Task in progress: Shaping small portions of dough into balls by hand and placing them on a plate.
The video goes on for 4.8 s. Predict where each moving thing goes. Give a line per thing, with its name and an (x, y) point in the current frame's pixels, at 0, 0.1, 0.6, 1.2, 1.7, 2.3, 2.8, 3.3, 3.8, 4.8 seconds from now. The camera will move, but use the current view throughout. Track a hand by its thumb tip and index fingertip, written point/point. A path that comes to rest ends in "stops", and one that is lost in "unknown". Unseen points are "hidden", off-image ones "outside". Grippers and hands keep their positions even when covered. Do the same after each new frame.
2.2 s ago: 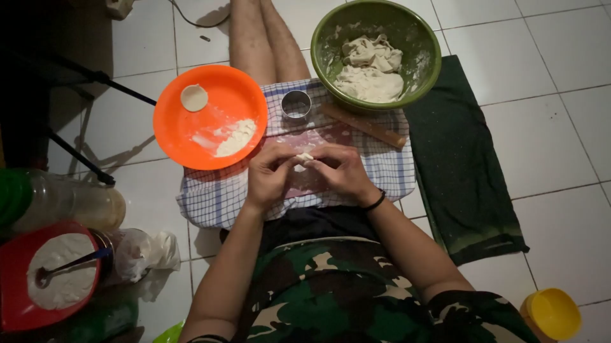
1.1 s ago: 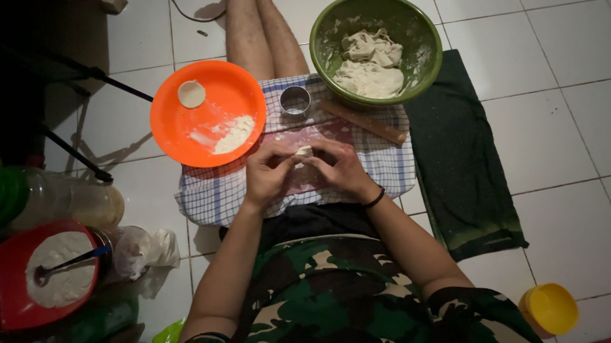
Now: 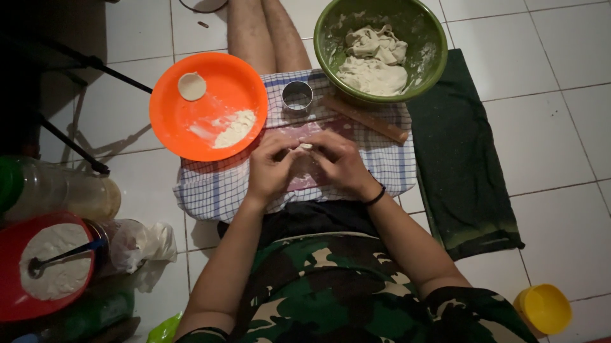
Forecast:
right hand: (308, 154)/(303, 145) (305, 153)/(299, 144) (308, 148)/(308, 131) (310, 146)/(313, 139) (302, 155)/(305, 130) (304, 157)/(305, 146) stops

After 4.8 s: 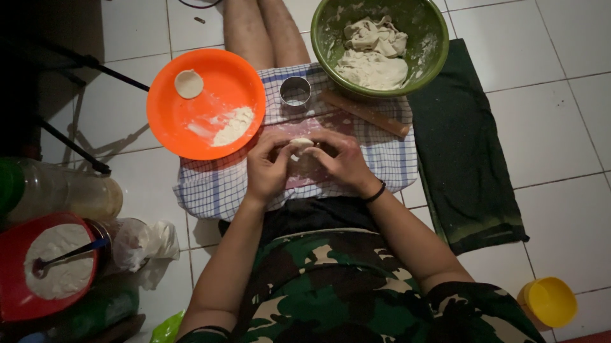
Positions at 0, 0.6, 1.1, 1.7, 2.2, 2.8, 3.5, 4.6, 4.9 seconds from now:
left hand: (298, 146)/(297, 140) (297, 143)/(294, 133) (310, 150)/(296, 120) (305, 147)/(300, 137) (303, 146)/(295, 127) (307, 151)/(299, 139) (308, 152)/(299, 135) (309, 154)/(300, 134) (304, 148)/(297, 133)
right hand: (305, 152)/(305, 139) (304, 153)/(303, 141) (308, 150)/(308, 137) (304, 150)/(302, 139) (308, 147)/(305, 137) (305, 145)/(303, 134) (312, 140)/(311, 133) stops

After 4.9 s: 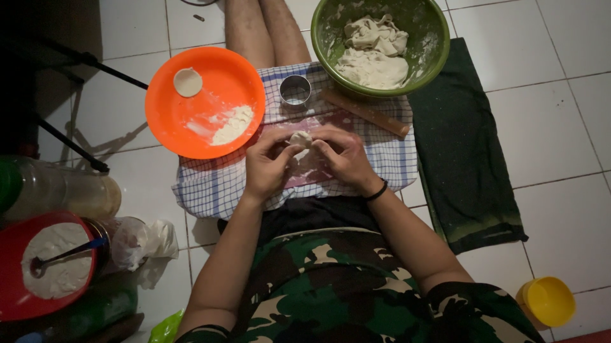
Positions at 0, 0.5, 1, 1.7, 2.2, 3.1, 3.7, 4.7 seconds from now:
left hand: (305, 147)/(298, 132) (308, 154)/(302, 145) (308, 144)/(304, 136) (310, 154)/(305, 147) (304, 146)/(302, 136) (308, 151)/(303, 136) (306, 147)/(301, 139) (300, 137)/(299, 134)
right hand: (312, 141)/(306, 138) (310, 150)/(312, 146) (308, 144)/(307, 136) (309, 151)/(310, 146) (305, 150)/(304, 140) (308, 155)/(305, 145) (310, 153)/(306, 144) (305, 145)/(303, 140)

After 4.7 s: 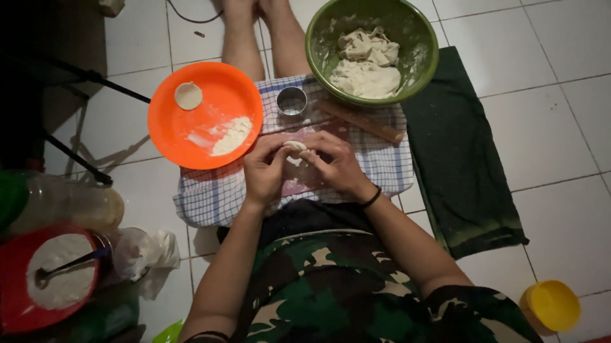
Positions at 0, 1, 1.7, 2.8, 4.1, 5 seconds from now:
left hand: (295, 146)/(293, 144) (296, 146)/(294, 139) (302, 153)/(302, 140) (299, 155)/(298, 141) (306, 161)/(304, 153) (301, 157)/(296, 149)
right hand: (300, 154)/(298, 149) (301, 152)/(298, 134) (301, 150)/(304, 142) (305, 151)/(305, 147) stops

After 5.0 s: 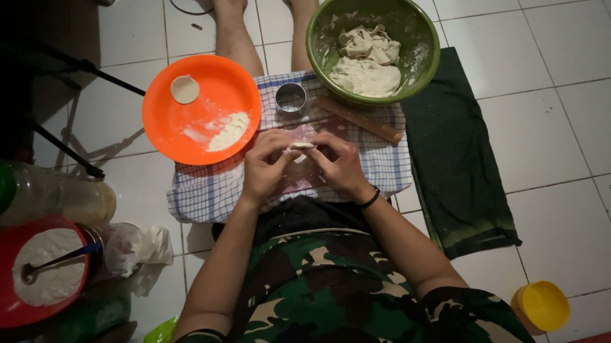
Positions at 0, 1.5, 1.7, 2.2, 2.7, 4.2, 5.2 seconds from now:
small piece of white dough: (302, 146) (298, 149) (299, 153) (286, 144) (296, 144) (298, 149) (301, 152)
left hand: (302, 152)/(298, 145) (305, 156)/(299, 145) (305, 159)/(298, 153) (290, 145)/(286, 142) (301, 154)/(295, 140) stops

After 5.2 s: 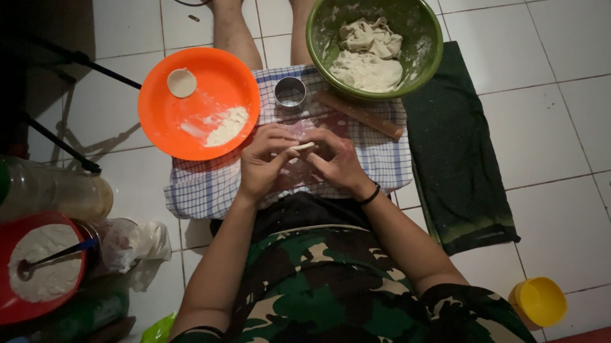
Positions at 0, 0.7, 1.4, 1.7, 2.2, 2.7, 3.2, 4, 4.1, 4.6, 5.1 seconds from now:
right hand: (304, 157)/(301, 142) (306, 156)/(304, 146) (303, 155)/(301, 146) (301, 155)/(301, 145) (301, 152)/(301, 143) (305, 148)/(304, 143) (307, 144)/(308, 138) (304, 145)/(306, 128) (303, 145)/(304, 128) (299, 151)/(297, 130) (305, 150)/(302, 143)

